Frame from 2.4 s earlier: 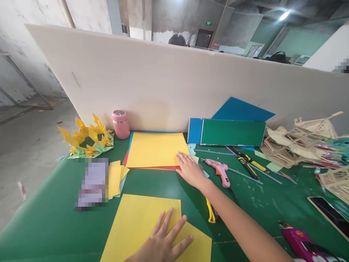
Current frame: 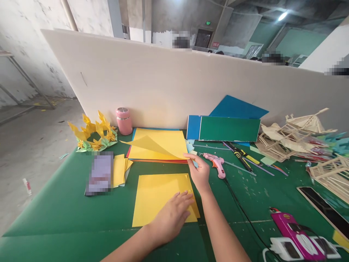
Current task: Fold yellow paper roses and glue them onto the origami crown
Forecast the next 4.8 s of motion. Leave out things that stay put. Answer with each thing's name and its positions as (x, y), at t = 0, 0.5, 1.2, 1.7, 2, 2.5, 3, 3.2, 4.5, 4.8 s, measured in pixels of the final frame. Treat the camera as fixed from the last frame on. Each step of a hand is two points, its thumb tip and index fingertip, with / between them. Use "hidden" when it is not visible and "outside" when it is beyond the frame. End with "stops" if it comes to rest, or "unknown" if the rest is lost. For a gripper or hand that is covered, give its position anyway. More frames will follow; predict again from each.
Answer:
yellow paper sheet: (158, 148) (157, 184) (163, 170) (161, 181) (158, 193) (164, 180) (163, 181) (163, 181) (165, 184) (164, 186)
yellow paper half-sheet: (164, 199) (162, 211) stops
left hand: (190, 209)/(194, 199) (139, 166)/(143, 160) (144, 172)/(144, 157) (136, 162)/(146, 165) (154, 172)/(154, 173) (159, 166)/(159, 170) (156, 171)/(155, 174) (155, 171)/(156, 173) (154, 179)/(156, 170) (154, 182)/(156, 171)
right hand: (189, 157)/(183, 157) (190, 173)/(182, 178) (186, 174)/(182, 172) (182, 168)/(181, 168) (177, 172)/(181, 177) (179, 168)/(178, 159) (168, 177)/(174, 165) (168, 177)/(174, 166) (170, 177)/(174, 167) (169, 180)/(175, 167)

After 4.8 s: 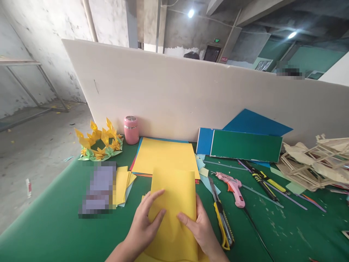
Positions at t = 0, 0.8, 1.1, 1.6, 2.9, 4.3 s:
yellow paper sheet: (172, 213) (173, 213) (172, 210) (169, 209) (165, 218) (166, 219)
left hand: (161, 207)/(163, 191) (163, 206)/(166, 191) (160, 203)/(163, 190) (159, 202)/(161, 188) (151, 207)/(156, 195) (150, 209)/(152, 196)
right hand: (181, 210)/(186, 189) (182, 211)/(187, 187) (182, 207)/(189, 185) (184, 204)/(192, 183) (180, 205)/(181, 208) (180, 188)/(183, 190)

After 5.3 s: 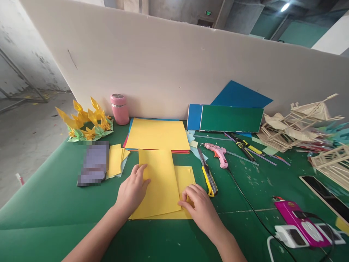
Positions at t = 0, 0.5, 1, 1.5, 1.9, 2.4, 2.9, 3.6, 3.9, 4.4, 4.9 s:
yellow utility knife: (207, 175) (207, 175) (212, 175) (197, 180) (187, 181) (187, 177) (188, 177) (198, 182) (198, 182) (192, 179) (183, 178)
yellow paper sheet: (157, 183) (153, 180) (153, 181) (155, 176) (154, 181) (156, 175) (142, 169) (144, 170) (143, 170) (142, 177) (140, 181)
yellow paper half-sheet: (184, 180) (184, 180) (184, 180) (184, 192) (177, 199) (181, 190) (176, 186) stops
left hand: (145, 177)/(145, 167) (142, 176)/(142, 162) (144, 224)/(157, 191) (159, 198)/(149, 204) (158, 229)/(162, 207) (154, 189)/(161, 193) (150, 174)/(140, 182) (150, 178)/(130, 176) (148, 178)/(128, 177) (153, 189)/(148, 184) (163, 179)/(165, 166)
right hand: (181, 199)/(186, 204) (203, 167)/(206, 161) (211, 169)/(208, 161) (194, 184)/(192, 174) (186, 183)/(180, 175) (186, 179)/(182, 172) (187, 177)/(183, 170) (198, 183)/(191, 178) (199, 183)/(190, 178) (193, 179)/(183, 175) (182, 178)/(174, 174)

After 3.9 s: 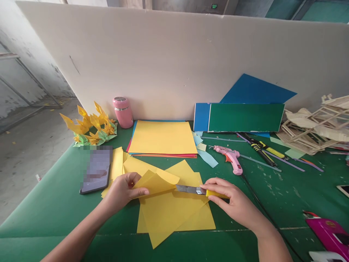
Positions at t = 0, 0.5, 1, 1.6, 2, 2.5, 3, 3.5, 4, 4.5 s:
yellow utility knife: (207, 192) (200, 189) (190, 187) (195, 186) (193, 183) (196, 182) (194, 179) (186, 173) (185, 172) (187, 175)
yellow paper sheet: (145, 180) (143, 188) (143, 190) (146, 192) (146, 192) (147, 192) (146, 192) (146, 193) (152, 197) (156, 199)
left hand: (150, 189)/(128, 187) (154, 204)/(150, 196) (167, 188)/(169, 173) (171, 188)/(176, 174) (171, 189)/(175, 173) (171, 189)/(170, 169) (171, 189)/(168, 169) (171, 189)/(163, 167) (169, 185)/(164, 169) (160, 182)/(157, 166)
right hand: (209, 194)/(198, 188) (202, 189)/(190, 184) (189, 188)/(179, 183) (196, 187)/(185, 182) (194, 184)/(186, 181) (197, 184)/(189, 180) (193, 180)/(185, 177) (183, 175)/(177, 173) (184, 174)/(176, 173) (185, 176)/(178, 175)

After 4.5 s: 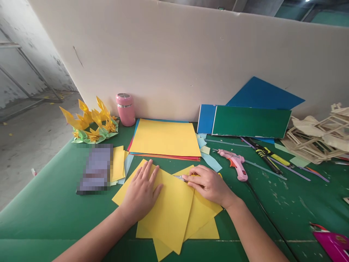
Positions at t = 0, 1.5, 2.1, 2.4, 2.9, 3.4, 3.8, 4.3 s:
yellow utility knife: (191, 178) (166, 164) (187, 159) (214, 165) (223, 173) stops
yellow paper half-sheet: (199, 213) (199, 213) (199, 213) (199, 213) (199, 213) (199, 213) (204, 203) (202, 204)
left hand: (162, 184)/(159, 167) (162, 184)/(149, 162) (162, 183)/(161, 167) (165, 184)/(160, 167) (166, 183)/(158, 167) (188, 225)/(177, 180) (188, 240)/(181, 190) (182, 242)/(181, 192)
right hand: (189, 180)/(181, 178) (161, 167)/(157, 163) (185, 159)/(179, 155) (211, 161)/(207, 155) (199, 187)/(185, 169) (169, 157)/(171, 142) (172, 151)/(169, 153) (170, 149)/(175, 154)

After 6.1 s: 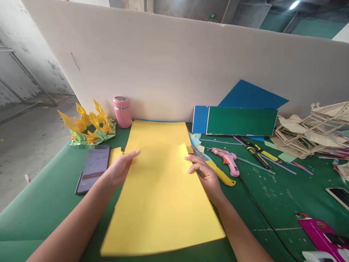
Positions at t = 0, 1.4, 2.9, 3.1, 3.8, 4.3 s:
yellow paper sheet: (161, 200) (162, 189) (172, 175) (172, 177) (169, 174) (170, 178)
right hand: (190, 170)/(190, 176) (190, 177)/(189, 180) (180, 180)/(181, 160) (177, 181)/(181, 161) (175, 180)/(180, 162) (177, 179)/(185, 158)

